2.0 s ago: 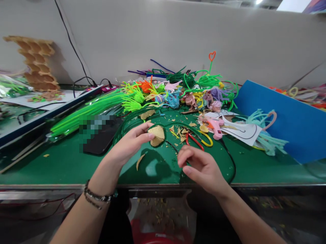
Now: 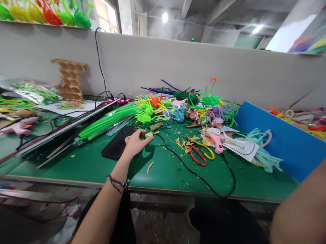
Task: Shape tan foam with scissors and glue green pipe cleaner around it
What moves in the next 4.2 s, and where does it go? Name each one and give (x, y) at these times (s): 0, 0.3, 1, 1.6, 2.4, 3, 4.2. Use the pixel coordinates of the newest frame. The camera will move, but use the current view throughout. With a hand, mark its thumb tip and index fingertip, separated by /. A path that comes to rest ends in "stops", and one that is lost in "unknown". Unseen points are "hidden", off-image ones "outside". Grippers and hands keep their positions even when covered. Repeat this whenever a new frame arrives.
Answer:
tan foam piece: (149, 136) (149, 135) (160, 149) (163, 154) (162, 152) (163, 155) (161, 157)
bunch of dark green pipe cleaners: hidden (238, 104) (151, 124) (152, 121) (146, 122) (145, 125) (145, 128)
left hand: (152, 138)/(148, 135) (151, 137)/(147, 134) (160, 153)/(160, 146) (164, 156)/(164, 150) (162, 155)/(161, 149) (163, 157)/(161, 153) (162, 158)/(161, 154)

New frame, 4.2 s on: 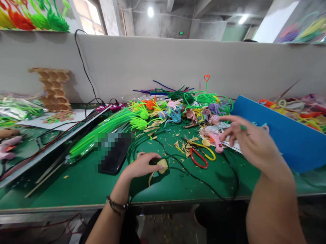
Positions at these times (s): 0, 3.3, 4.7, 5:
tan foam piece: (162, 165) (171, 174) stops
left hand: (163, 167)/(162, 162) (129, 194)/(129, 192) (182, 162)/(178, 165) (183, 163)/(177, 166)
right hand: (230, 123)/(217, 120) (204, 149)/(199, 139) (183, 160)/(177, 163) (183, 161)/(177, 164)

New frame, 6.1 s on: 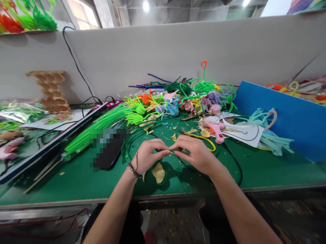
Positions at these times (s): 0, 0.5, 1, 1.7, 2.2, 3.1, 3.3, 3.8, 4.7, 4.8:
right hand: (172, 151)/(171, 154) (174, 145)/(172, 142) (171, 150)/(168, 143) (172, 156)/(170, 157) (172, 151)/(178, 160) (172, 151)/(171, 155) (175, 154)/(171, 159) (175, 158)/(172, 159) (177, 149)/(175, 149) (177, 150)/(175, 150)

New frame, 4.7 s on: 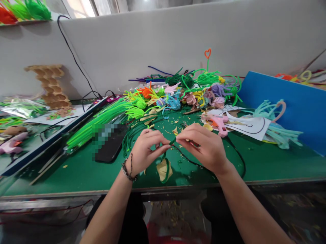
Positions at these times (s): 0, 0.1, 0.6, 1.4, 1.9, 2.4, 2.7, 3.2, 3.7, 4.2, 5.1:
left hand: (172, 145)/(168, 148) (171, 145)/(168, 149) (171, 143)/(168, 146) (167, 140)/(167, 143) (166, 141)/(165, 144) (168, 141)/(166, 146) stops
right hand: (179, 141)/(176, 141) (179, 142)/(176, 142) (176, 140)/(174, 138) (174, 144)/(174, 149) (177, 142)/(170, 140) (171, 146)/(172, 148) (171, 144)/(177, 151) (173, 139)/(178, 147) (174, 144)/(177, 149) (174, 143)/(184, 151) (176, 141)/(184, 151)

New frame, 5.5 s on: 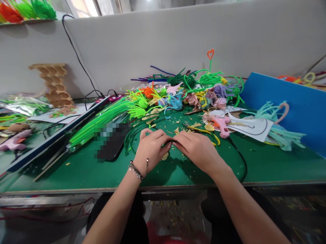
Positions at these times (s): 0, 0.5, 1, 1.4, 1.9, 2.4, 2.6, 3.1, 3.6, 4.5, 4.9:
single dark green pipe cleaner: (173, 140) (170, 143) (168, 145) (166, 153) (167, 154) (173, 143) (173, 142) (168, 143) (165, 149) (172, 153) (173, 150)
left hand: (169, 141)/(172, 142) (168, 142)/(169, 146) (166, 148)/(164, 149) (164, 154)/(164, 158) (167, 157)/(162, 159) (170, 144)/(167, 147) (170, 141)/(167, 145) (166, 144)/(165, 145) (167, 151)/(164, 153) (173, 148)/(174, 158) (176, 150)/(174, 156)
right hand: (173, 142)/(174, 143) (175, 143)/(175, 147) (175, 145)/(175, 151) (173, 150)/(172, 156) (173, 153)/(176, 160) (172, 146)/(178, 153) (173, 140)/(179, 155) (174, 144)/(175, 145) (171, 153)/(171, 148) (175, 162)/(176, 159) (178, 152)/(179, 151)

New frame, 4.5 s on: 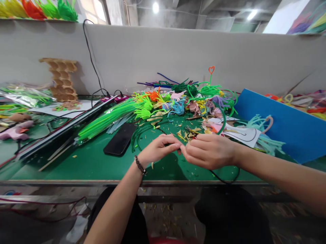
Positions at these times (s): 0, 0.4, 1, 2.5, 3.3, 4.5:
left hand: (183, 145)/(181, 154) (184, 147)/(181, 152) (183, 146)/(178, 151) (181, 142)/(178, 145) stops
right hand: (186, 155)/(185, 153) (187, 147)/(187, 148) (187, 144)/(191, 150) (186, 143)/(190, 148) (187, 145)/(193, 149) (186, 143)/(193, 148)

